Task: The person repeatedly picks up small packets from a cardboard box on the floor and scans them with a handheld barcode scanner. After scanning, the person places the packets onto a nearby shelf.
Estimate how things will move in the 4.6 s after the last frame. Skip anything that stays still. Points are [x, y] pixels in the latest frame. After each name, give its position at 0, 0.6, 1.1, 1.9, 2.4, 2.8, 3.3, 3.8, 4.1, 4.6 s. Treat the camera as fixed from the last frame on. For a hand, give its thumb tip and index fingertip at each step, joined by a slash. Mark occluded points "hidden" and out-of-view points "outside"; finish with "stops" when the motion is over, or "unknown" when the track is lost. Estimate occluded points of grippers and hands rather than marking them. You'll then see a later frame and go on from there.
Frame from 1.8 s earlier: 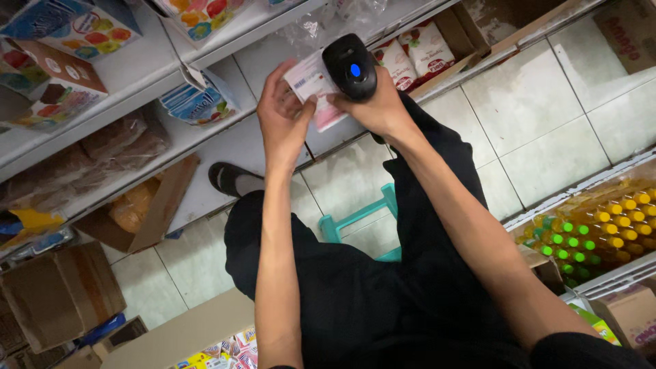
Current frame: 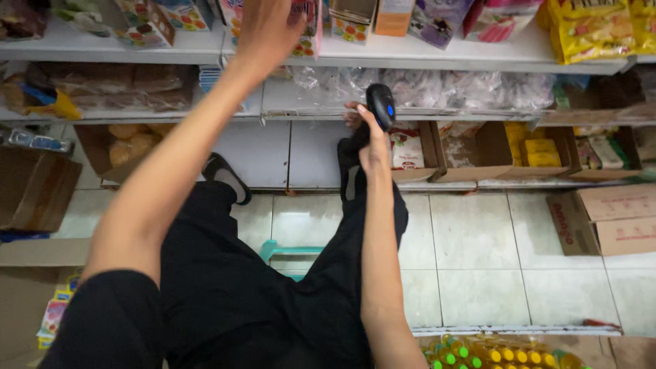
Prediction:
black handheld barcode scanner: [378, 108] [361, 143] [244, 280] [254, 258] [243, 244] [244, 166] [293, 133] [358, 102] [359, 116] [345, 109]
small pink Nutrijell packet: hidden hidden hidden hidden [157, 276] [194, 204] [276, 147] [321, 129] [320, 132] [320, 139]
right hand: [362, 111]/[353, 105] [339, 157]/[339, 151] [235, 305]/[240, 298] [254, 260]/[251, 274] [240, 251]/[238, 257] [230, 196]/[229, 174] [290, 140]/[299, 127] [328, 121]/[340, 118] [351, 140]/[364, 123] [324, 120]/[328, 122]

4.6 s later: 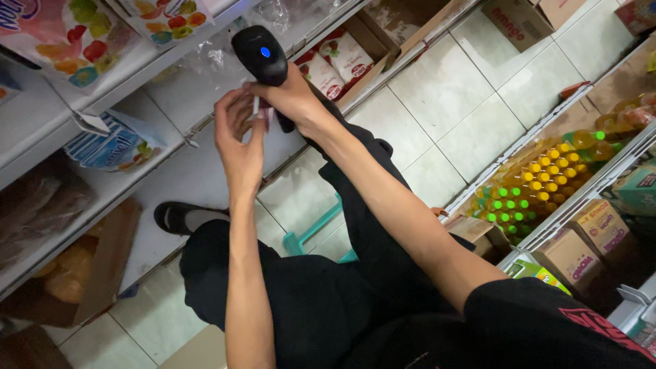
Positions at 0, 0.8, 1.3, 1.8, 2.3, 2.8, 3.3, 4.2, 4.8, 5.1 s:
black handheld barcode scanner: [260, 56] [234, 101] [238, 109] [241, 86] [257, 61] [290, 37] [294, 24] [284, 28] [236, 182] [264, 354]
small pink Nutrijell packet: [260, 111] [212, 119] [178, 105] [189, 109] [209, 113] hidden hidden outside outside hidden
left hand: [260, 116]/[241, 91] [216, 121]/[203, 101] [212, 114]/[180, 93] [222, 122]/[183, 90] [218, 137]/[217, 108] unknown
right hand: [248, 87]/[253, 85] [229, 131]/[244, 129] [235, 138]/[245, 129] [239, 116]/[245, 100] [241, 106]/[250, 88] [279, 52]/[264, 51] [282, 55]/[270, 50] [268, 55]/[257, 50] [242, 213]/[248, 207] outside/[287, 367]

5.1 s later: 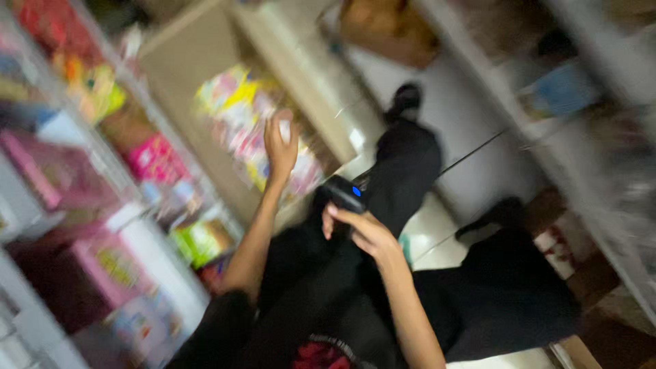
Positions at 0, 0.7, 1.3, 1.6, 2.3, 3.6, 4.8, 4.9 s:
black handheld barcode scanner: [343, 195] [344, 192] [366, 197] [426, 185] [503, 172] [573, 173] outside outside
small pink Nutrijell packet: hidden hidden [300, 119] [367, 81] [523, 152] [533, 178] outside outside
left hand: [295, 125]/[287, 115] [316, 172]/[306, 146] [284, 109]/[280, 106] [349, 61]/[339, 64] [531, 139]/[524, 135] [569, 149]/[573, 132] unknown
right hand: [331, 210]/[328, 215] [327, 202]/[328, 204] [349, 205]/[349, 203] [395, 197]/[407, 195] [493, 182]/[497, 194] [522, 189]/[538, 180] outside/[653, 243] outside/[646, 239]

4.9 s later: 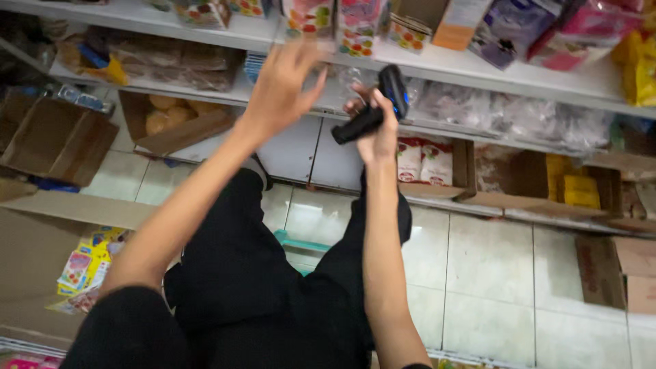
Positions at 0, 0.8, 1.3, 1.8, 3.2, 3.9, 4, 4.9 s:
black handheld barcode scanner: [388, 96] [229, 254] [213, 270] [214, 270] [349, 104] [366, 104] [370, 105] [373, 115]
small pink Nutrijell packet: hidden hidden hidden hidden [322, 107] [338, 106] [341, 106] [343, 112]
left hand: [312, 79]/[314, 57] [166, 267]/[153, 260] [177, 287]/[166, 279] [170, 290]/[164, 282] [307, 97]/[309, 90] [312, 93]/[304, 82] [316, 93]/[308, 80] [325, 101]/[318, 94]
right hand: [380, 95]/[374, 105] [228, 268]/[232, 267] [206, 287]/[211, 285] [207, 289]/[212, 287] [330, 117]/[337, 112] [346, 115]/[352, 112] [348, 114]/[356, 110] [348, 122]/[355, 120]

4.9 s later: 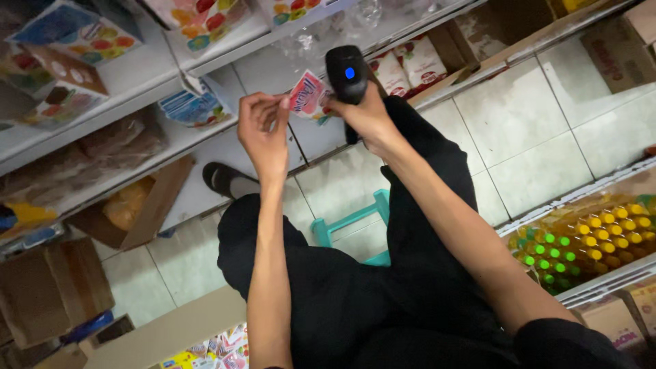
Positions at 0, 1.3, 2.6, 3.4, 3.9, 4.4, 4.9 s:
black handheld barcode scanner: [346, 75] [339, 91] [323, 99] [336, 125] [337, 97] [360, 77] [416, 51]
small pink Nutrijell packet: [312, 97] [316, 125] [252, 114] [259, 107] [273, 107] [308, 102] [357, 84]
left hand: [285, 101]/[271, 99] [297, 117]/[285, 120] [259, 129]/[230, 100] [249, 105]/[265, 77] [267, 113]/[283, 100] [302, 129]/[279, 95] [347, 71]/[344, 48]
right hand: [324, 103]/[329, 94] [319, 114]/[328, 102] [303, 124]/[317, 130] [324, 135]/[341, 148] [320, 125]/[326, 125] [335, 116]/[344, 100] [384, 84]/[393, 70]

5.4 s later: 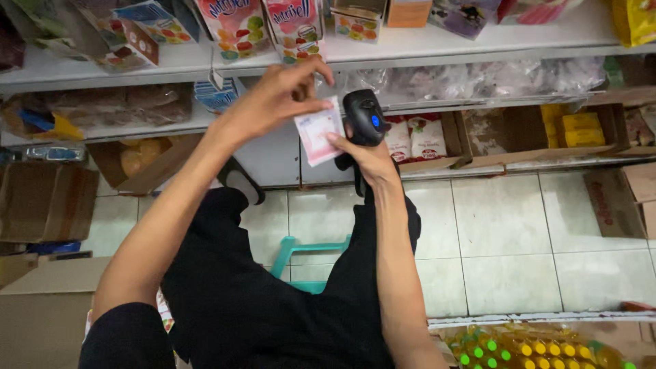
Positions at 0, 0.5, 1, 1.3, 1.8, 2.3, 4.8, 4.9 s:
black handheld barcode scanner: [364, 118] [370, 115] [361, 115] [384, 103] [234, 310] [232, 291] [350, 138] [354, 138]
small pink Nutrijell packet: [321, 131] [328, 79] [298, 27] hidden hidden hidden hidden hidden
left hand: [330, 111]/[331, 85] [294, 96]/[310, 83] [294, 44]/[287, 2] [264, 136]/[245, 113] [151, 287]/[142, 281] [189, 300]/[181, 295] [303, 148]/[303, 119] [309, 153]/[306, 119]
right hand: [330, 142]/[347, 135] [359, 117]/[350, 112] [346, 121]/[337, 111] [356, 116]/[347, 112] [220, 327]/[228, 334] [223, 305]/[232, 313] [346, 144]/[347, 129] [343, 141]/[345, 131]

